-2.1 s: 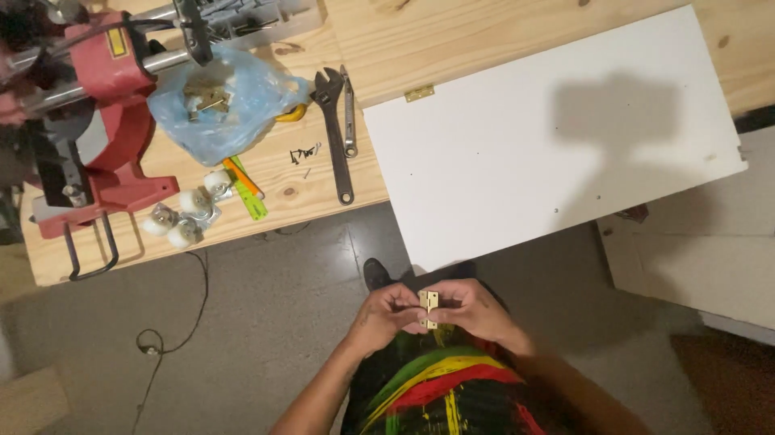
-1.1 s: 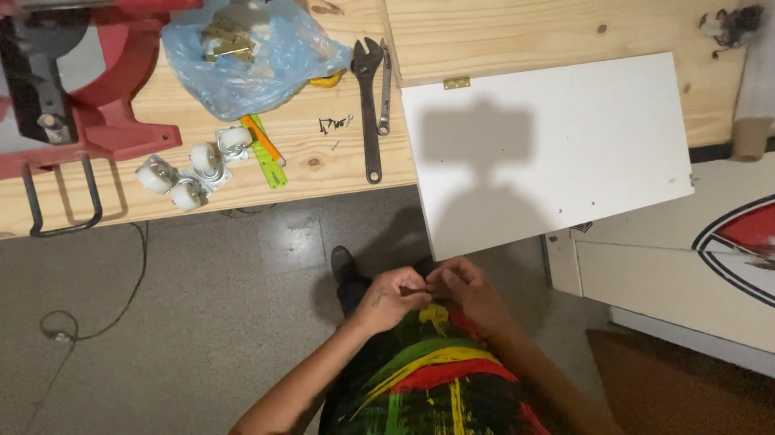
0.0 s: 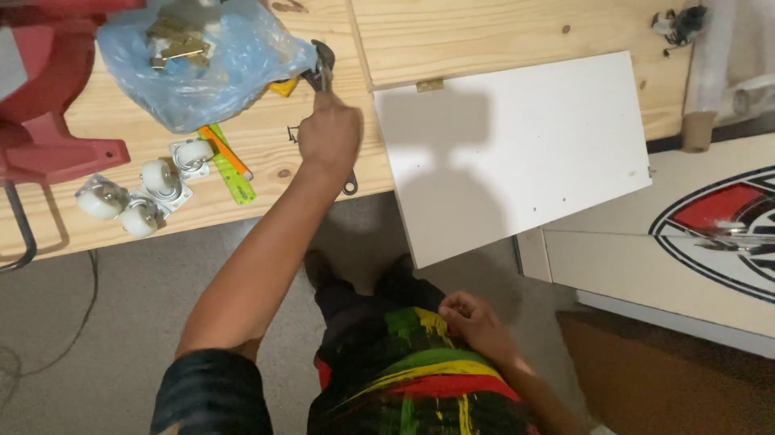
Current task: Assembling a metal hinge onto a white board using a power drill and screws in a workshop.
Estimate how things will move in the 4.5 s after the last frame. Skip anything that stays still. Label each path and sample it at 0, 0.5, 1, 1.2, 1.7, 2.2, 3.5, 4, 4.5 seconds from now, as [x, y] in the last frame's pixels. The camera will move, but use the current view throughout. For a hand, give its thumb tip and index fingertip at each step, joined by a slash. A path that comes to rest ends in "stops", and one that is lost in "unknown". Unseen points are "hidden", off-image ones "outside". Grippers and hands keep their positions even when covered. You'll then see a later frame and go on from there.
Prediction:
white rectangular board: [515, 155] [515, 155] [488, 156] [481, 157] [489, 154] [489, 150] [503, 138] [521, 132] [512, 146]
dark adjustable wrench: [327, 97] [328, 94] [342, 121] stops
silver combination wrench: [325, 85] [324, 104] [327, 132] stops
left hand: [338, 126]/[340, 122] [341, 136]/[339, 121] [379, 104]/[371, 81] [375, 102]/[369, 95] [372, 96]/[388, 103] [368, 80]/[363, 64] [359, 78]/[363, 66] [370, 83]/[332, 72] [375, 86]/[345, 70]
right hand: [441, 307]/[441, 316] [492, 277]/[479, 280] [649, 80]/[639, 72] [626, 65]/[628, 64] [623, 62]/[616, 56] [619, 62]/[616, 55] [616, 63]/[615, 56] unknown

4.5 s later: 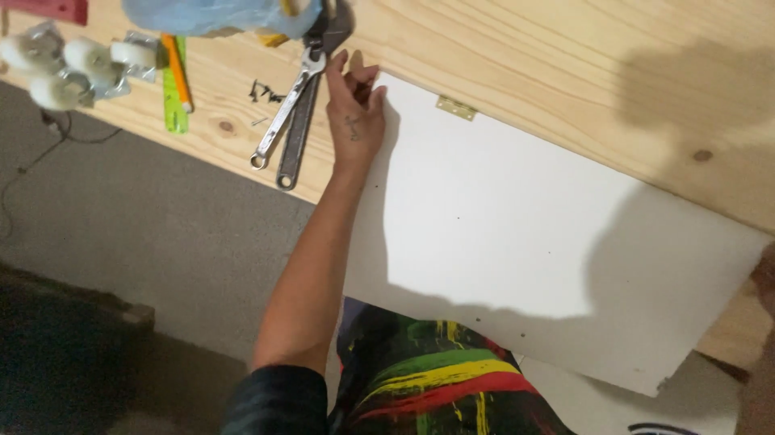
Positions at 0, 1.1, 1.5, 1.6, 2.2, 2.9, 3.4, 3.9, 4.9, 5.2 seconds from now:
small brass hinge: hidden hidden hidden hidden hidden hidden hidden [450, 312] [484, 352] [545, 336]
white rectangular board: [533, 242] [538, 249] [527, 250] [526, 250] [521, 244] [545, 255] [534, 244] [513, 231] stops
left hand: [382, 90]/[348, 54] [392, 93]/[393, 110] [371, 71]/[361, 95] [371, 71]/[357, 95] [374, 82]/[377, 79] [383, 90]/[392, 63] [352, 95]/[351, 62] [443, 332]/[451, 321] [461, 347]/[475, 334] [534, 328]/[546, 331]
right hand: [754, 253]/[771, 268] [743, 233]/[752, 227] [747, 237]/[754, 230] [749, 238]/[756, 231] [757, 242]/[766, 234] unknown

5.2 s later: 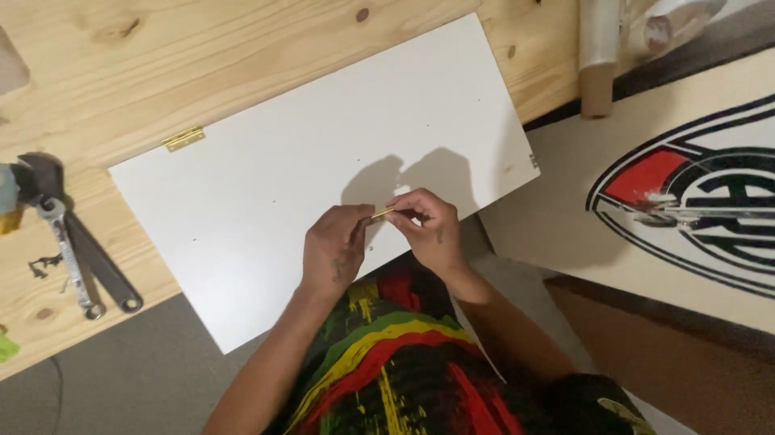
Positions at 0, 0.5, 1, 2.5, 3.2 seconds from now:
small brass hinge: [383, 213] [432, 49] [417, 34] [407, 46] [408, 45]
left hand: [369, 216]/[374, 209] [414, 50]/[416, 51] [398, 35]/[398, 36] [413, 81]/[415, 59] [414, 81]/[418, 60]
right hand: [388, 212]/[395, 203] [443, 51]/[448, 48] [433, 58]/[426, 53] [470, 102]/[461, 80] [470, 102]/[462, 82]

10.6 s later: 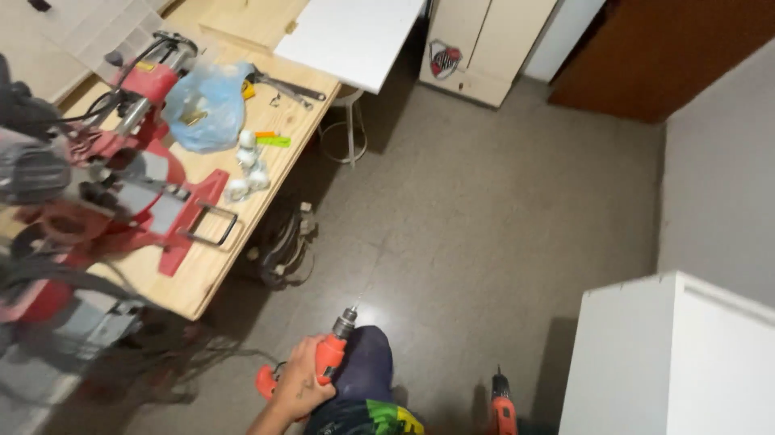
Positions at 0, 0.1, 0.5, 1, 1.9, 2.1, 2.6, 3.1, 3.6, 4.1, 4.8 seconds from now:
orange corded drill: [322, 359] [334, 327] [366, 202] [338, 47] [363, 24] [368, 23] [370, 14] [369, 7] outside outside [370, 2]
orange and black cordless drill: hidden hidden [495, 97] [513, 43] outside outside outside outside outside stops
left hand: [334, 386]/[330, 335] [344, 351]/[337, 304] [378, 207]/[359, 182] [359, 45]/[323, 34] [377, 14]/[357, 1] [378, 17]/[359, 6] [381, 7]/outside outside outside [335, 61]/[329, 65] [330, 59]/[328, 54]

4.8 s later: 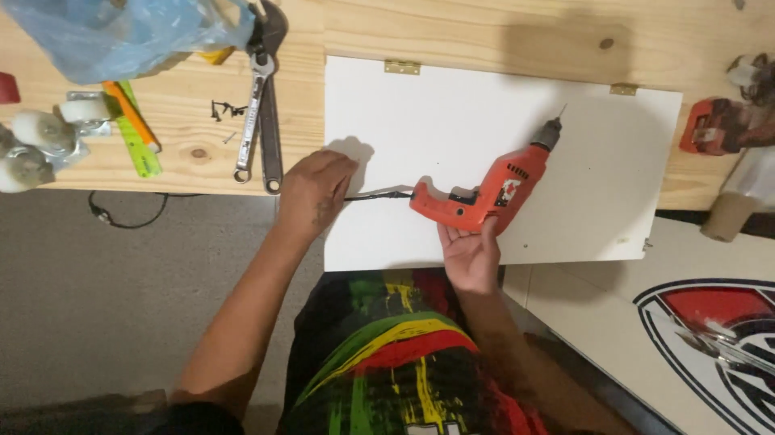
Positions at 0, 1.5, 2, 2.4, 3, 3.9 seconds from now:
orange corded drill: [496, 196] [552, 69] [523, 66] [505, 70] [505, 75] [510, 80]
left hand: [350, 171]/[356, 167] [388, 113]/[399, 83] [386, 112]/[399, 85] stops
right hand: [505, 212]/[475, 193] [557, 120]/[565, 90] [514, 91]/[525, 87] [501, 91]/[512, 98] [503, 92]/[515, 103] [508, 92]/[516, 111]

